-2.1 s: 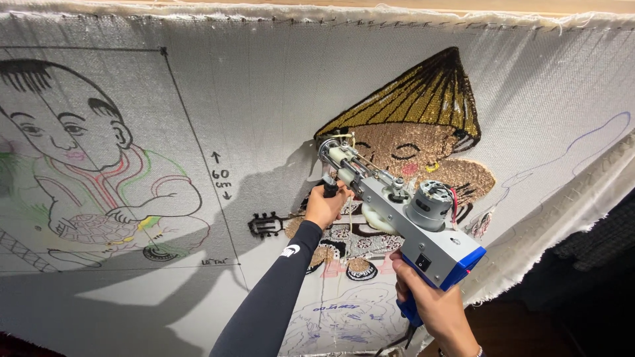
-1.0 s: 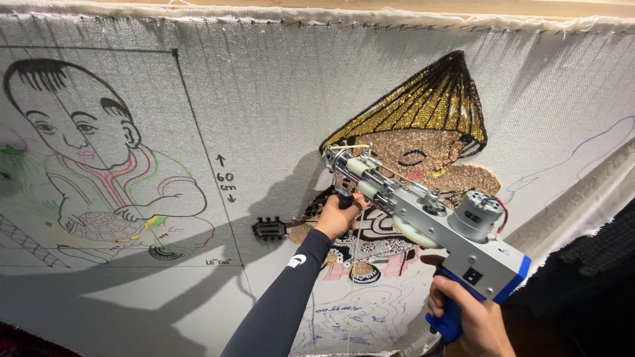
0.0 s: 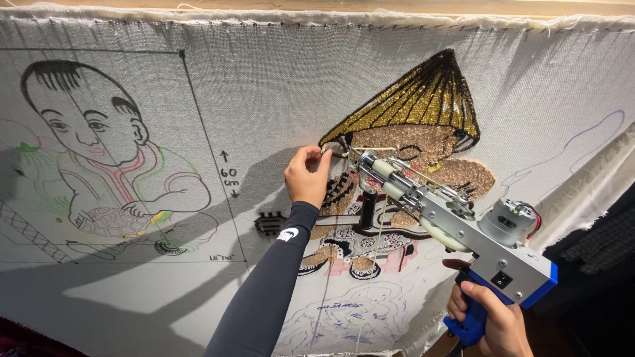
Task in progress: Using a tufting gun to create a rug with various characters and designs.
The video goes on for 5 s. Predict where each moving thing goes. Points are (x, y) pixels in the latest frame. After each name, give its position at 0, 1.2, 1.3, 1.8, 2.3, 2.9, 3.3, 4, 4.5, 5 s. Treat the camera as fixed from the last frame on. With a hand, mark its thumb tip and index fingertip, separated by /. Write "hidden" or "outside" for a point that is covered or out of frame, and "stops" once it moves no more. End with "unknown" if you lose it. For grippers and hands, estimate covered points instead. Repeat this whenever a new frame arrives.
silver and blue tufting gun: (468, 236) (444, 232) (444, 230) (443, 228) (440, 226) (409, 216) (407, 216) (410, 214) (412, 213) (451, 230)
left hand: (329, 153)/(318, 152) (371, 212)/(367, 205) (368, 208)/(368, 206) (369, 210)/(368, 209) (370, 208)/(368, 206) (350, 193)/(350, 195) (350, 190)/(346, 194) (348, 184)/(344, 187) (348, 186)/(344, 189) (372, 202)/(376, 203)
right hand: (466, 284)/(448, 264) (447, 279)/(444, 283) (446, 278)/(444, 284) (445, 275)/(443, 287) (442, 275)/(441, 286) (399, 258)/(400, 260) (396, 257)/(392, 255) (397, 255)/(394, 253) (399, 256)/(392, 253) (451, 282)/(435, 266)

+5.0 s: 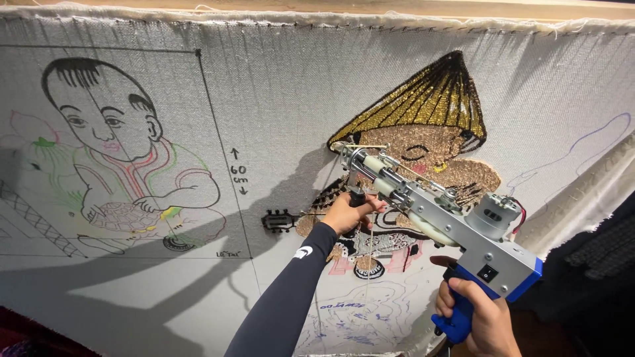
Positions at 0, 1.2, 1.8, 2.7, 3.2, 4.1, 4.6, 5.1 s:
silver and blue tufting gun: (456, 230) (444, 224) (418, 214) (417, 212) (422, 213) (474, 229) (479, 232) (474, 231)
left hand: (377, 202)/(382, 203) (373, 205)/(371, 202) (359, 191)/(361, 190) (357, 185)/(361, 188) (358, 185)/(361, 181) (389, 197)/(384, 193) (337, 146)/(329, 147) (343, 158)/(338, 160)
right hand: (455, 281)/(440, 266) (443, 273)/(440, 280) (412, 254)/(412, 260) (406, 253)/(402, 250) (408, 253)/(402, 250) (472, 280)/(450, 258) (476, 284)/(457, 261) (471, 282)/(453, 260)

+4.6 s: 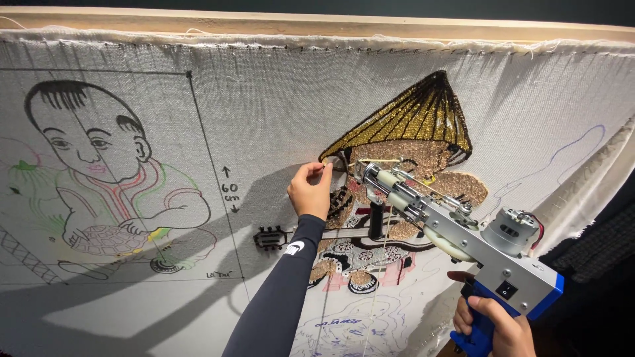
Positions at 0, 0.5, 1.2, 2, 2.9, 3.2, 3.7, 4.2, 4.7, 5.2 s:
left hand: (328, 165)/(320, 167) (334, 177)/(329, 179) (332, 176)/(327, 177) (330, 179)/(323, 180) (327, 164)/(321, 166) (327, 166)/(323, 169) (324, 163)/(320, 166) (330, 166)/(323, 170) (328, 166)/(321, 170) (329, 178)/(324, 179)

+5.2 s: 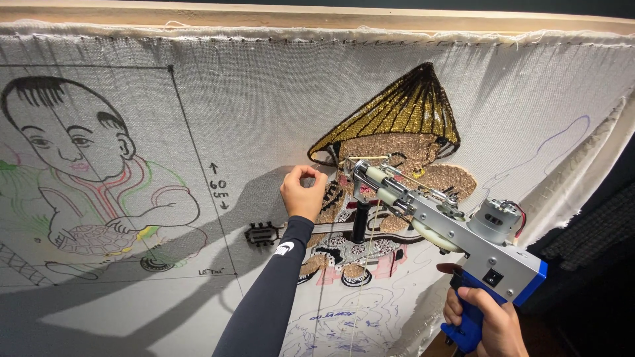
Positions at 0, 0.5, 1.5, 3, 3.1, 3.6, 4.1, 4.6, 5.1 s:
silver and blue tufting gun: (459, 237) (461, 238) (463, 237) (449, 240) (445, 237) (438, 232) (436, 232) (438, 234) (434, 228)
left hand: (318, 173)/(313, 174) (318, 160)/(312, 162) (318, 166)/(311, 170) (371, 220)/(364, 205) (365, 214)/(363, 209) (365, 215)/(362, 218) stops
right hand: (463, 290)/(442, 271) (464, 292)/(442, 273) (467, 290)/(447, 272) (451, 293)/(432, 270) (447, 292)/(427, 272) (442, 285)/(424, 271) (441, 285)/(432, 278) (442, 287)/(433, 283) (437, 280)/(424, 273)

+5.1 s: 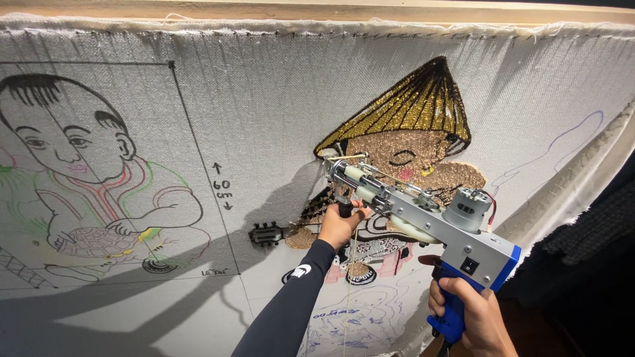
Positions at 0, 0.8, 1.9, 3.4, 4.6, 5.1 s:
silver and blue tufting gun: (440, 226) (401, 223) (398, 224) (438, 234) (433, 235) (407, 218)
left hand: (369, 211)/(364, 213) (339, 190)/(327, 205) (335, 183)/(331, 198) (358, 206)/(360, 206) (364, 214)/(363, 215) (345, 196)/(350, 197)
right hand: (443, 280)/(430, 272) (390, 266)/(386, 260) (388, 270)/(386, 261) (437, 286)/(433, 284) (432, 286)/(427, 291) (406, 269)/(404, 273)

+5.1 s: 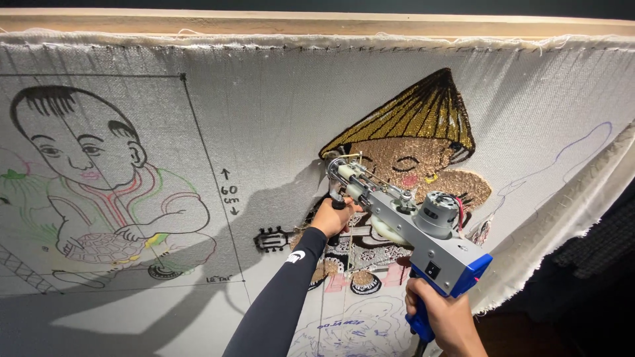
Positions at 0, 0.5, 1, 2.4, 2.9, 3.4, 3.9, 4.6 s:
silver and blue tufting gun: (416, 230) (410, 230) (412, 229) (461, 254) (445, 251) (441, 244) (416, 230) (416, 228)
left hand: (353, 206)/(358, 207) (355, 203)/(349, 206) (353, 201)/(355, 203) (378, 217)/(373, 223) (373, 226)/(373, 230) (372, 221)/(363, 228) (353, 206)/(356, 208) (353, 201)/(352, 204)
right hand: (415, 283)/(413, 287) (404, 278)/(400, 271) (405, 280)/(400, 269) (462, 312)/(441, 283) (447, 307)/(432, 293) (441, 300)/(425, 283) (413, 277)/(413, 272) (409, 277)/(403, 267)

